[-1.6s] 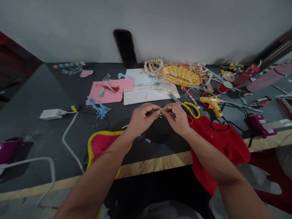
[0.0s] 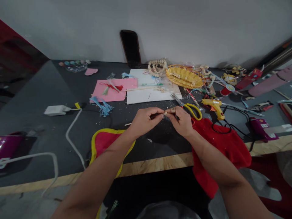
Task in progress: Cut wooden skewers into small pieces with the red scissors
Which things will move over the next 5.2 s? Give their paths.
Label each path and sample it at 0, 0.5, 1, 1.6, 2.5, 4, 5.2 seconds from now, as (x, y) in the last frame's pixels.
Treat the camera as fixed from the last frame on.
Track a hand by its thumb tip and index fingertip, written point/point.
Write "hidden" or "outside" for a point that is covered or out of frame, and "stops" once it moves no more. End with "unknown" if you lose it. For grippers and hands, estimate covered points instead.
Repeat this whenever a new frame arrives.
thin wooden skewer: (148, 117) (147, 117) (140, 115) (139, 113) (146, 107) (147, 110) (147, 109)
scissors with red and yellow handles: (188, 108) (188, 108) (188, 108) (184, 107) (166, 113) stops
left hand: (162, 115)/(165, 114) (162, 116)/(163, 116) (158, 110)/(160, 110) (156, 108)/(157, 107) (152, 106)/(155, 105) (158, 109)/(158, 111) (156, 109)/(156, 110)
right hand: (167, 114)/(166, 114) (166, 114)/(165, 114) (169, 112)/(166, 113) (184, 112)/(186, 104) (160, 131)/(164, 104) (161, 127)/(163, 105) (161, 126)/(163, 106)

